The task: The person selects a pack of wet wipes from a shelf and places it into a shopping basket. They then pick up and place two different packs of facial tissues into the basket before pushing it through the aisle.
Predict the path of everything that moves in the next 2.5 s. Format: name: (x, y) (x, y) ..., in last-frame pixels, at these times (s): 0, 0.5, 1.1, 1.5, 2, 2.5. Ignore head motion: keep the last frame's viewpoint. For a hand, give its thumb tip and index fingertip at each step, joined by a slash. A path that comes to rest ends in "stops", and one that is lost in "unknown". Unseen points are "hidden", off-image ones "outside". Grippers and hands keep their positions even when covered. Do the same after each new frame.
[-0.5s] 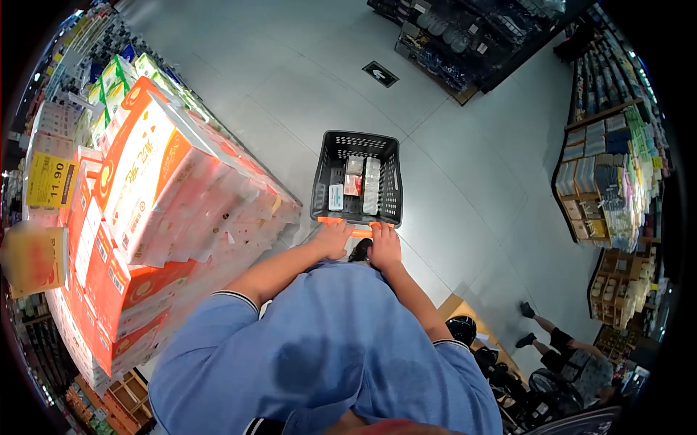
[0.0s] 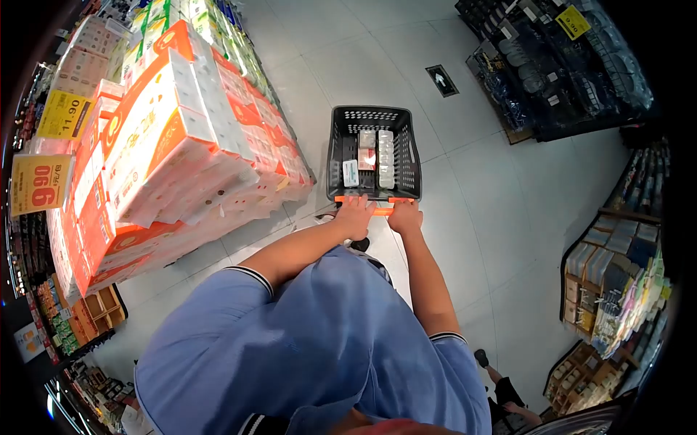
black shopping basket with orange handle: (374, 157) (362, 114) (346, 61) (344, 37) (326, 25) (304, 14)
left hand: (363, 230)/(372, 203) (365, 182)/(376, 160) (353, 110)/(358, 92) (349, 80)/(338, 62) (354, 61)/(332, 45) (327, 39)/(319, 29)
right hand: (396, 214)/(399, 207) (403, 167)/(403, 165) (383, 99)/(384, 98) (375, 67)/(373, 70) (367, 41)/(366, 43) (351, 24)/(352, 26)

